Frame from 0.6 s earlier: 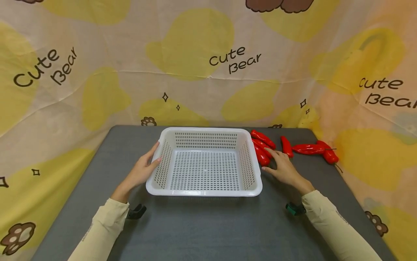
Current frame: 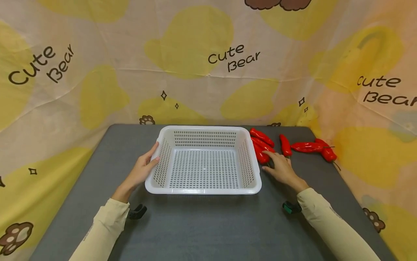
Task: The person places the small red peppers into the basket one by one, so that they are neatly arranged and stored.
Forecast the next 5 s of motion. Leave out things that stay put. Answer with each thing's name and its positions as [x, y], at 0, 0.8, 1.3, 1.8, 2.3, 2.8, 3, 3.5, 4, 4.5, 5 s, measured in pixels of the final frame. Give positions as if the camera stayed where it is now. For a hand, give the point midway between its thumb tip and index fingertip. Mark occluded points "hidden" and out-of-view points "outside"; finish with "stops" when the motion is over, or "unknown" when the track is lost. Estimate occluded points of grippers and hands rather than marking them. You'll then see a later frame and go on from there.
small red pepper: [260, 154] [259, 154] [261, 150] [267, 143] [274, 132] [269, 119] [267, 123] [259, 132] [243, 135] [233, 134] [216, 133]
right hand: [261, 160] [261, 159] [266, 152] [273, 141] [283, 126] [282, 111] [274, 113] [259, 113] [242, 118] [235, 118] [216, 119]

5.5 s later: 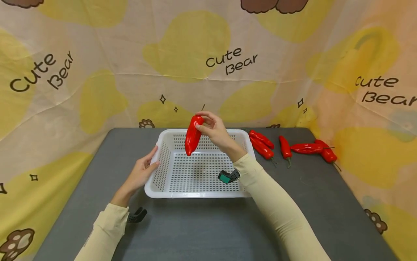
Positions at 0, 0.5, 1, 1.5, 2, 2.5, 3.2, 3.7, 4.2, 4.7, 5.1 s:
small red pepper: [194, 135] [182, 137] [176, 152] [174, 166] [175, 169] [176, 171] [173, 170] stops
right hand: [194, 120] [183, 125] [175, 140] [171, 153] [170, 158] [170, 162] [169, 160] [170, 157] [172, 149] [181, 139] [199, 133]

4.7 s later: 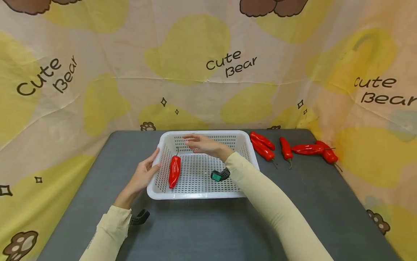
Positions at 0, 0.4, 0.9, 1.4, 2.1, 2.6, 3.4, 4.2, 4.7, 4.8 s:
right hand: [182, 141] [200, 134] [225, 123] [254, 124] [265, 149] [265, 152] [265, 153] [267, 152] [270, 148] [271, 147]

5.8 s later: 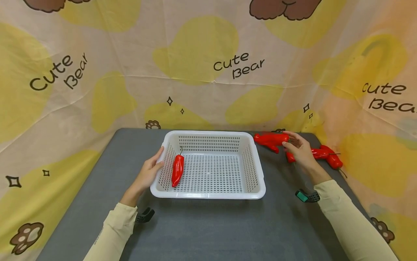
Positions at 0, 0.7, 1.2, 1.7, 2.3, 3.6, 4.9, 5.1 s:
small red pepper: [272, 138] [280, 133] [280, 136] [282, 136] [268, 135] [230, 135] [202, 143] [199, 145]
right hand: [280, 137] [292, 124] [292, 122] [291, 122] [267, 124] [228, 123] [197, 132] [196, 135]

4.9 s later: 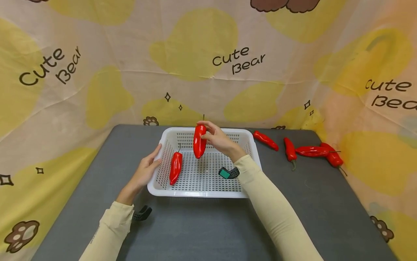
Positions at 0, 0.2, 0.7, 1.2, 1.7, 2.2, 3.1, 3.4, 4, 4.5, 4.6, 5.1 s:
small red pepper: [200, 141] [197, 142] [191, 155] [189, 159] [188, 165] stops
right hand: [196, 129] [194, 132] [188, 143] [186, 148] [183, 154] [184, 158] [184, 156] [185, 154] [200, 137] [217, 130] [221, 128] [241, 119]

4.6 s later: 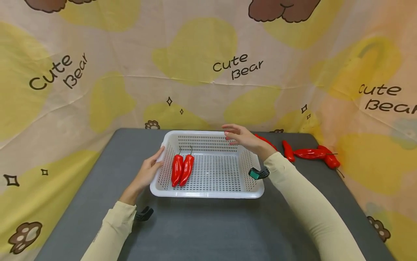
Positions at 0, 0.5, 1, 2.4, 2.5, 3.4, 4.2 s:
small red pepper: [267, 141] [267, 141] [267, 141] [267, 145] [268, 144] [272, 135] [268, 132]
right hand: [221, 131] [240, 122] [256, 125] [264, 143] [264, 142] [270, 132] [265, 128]

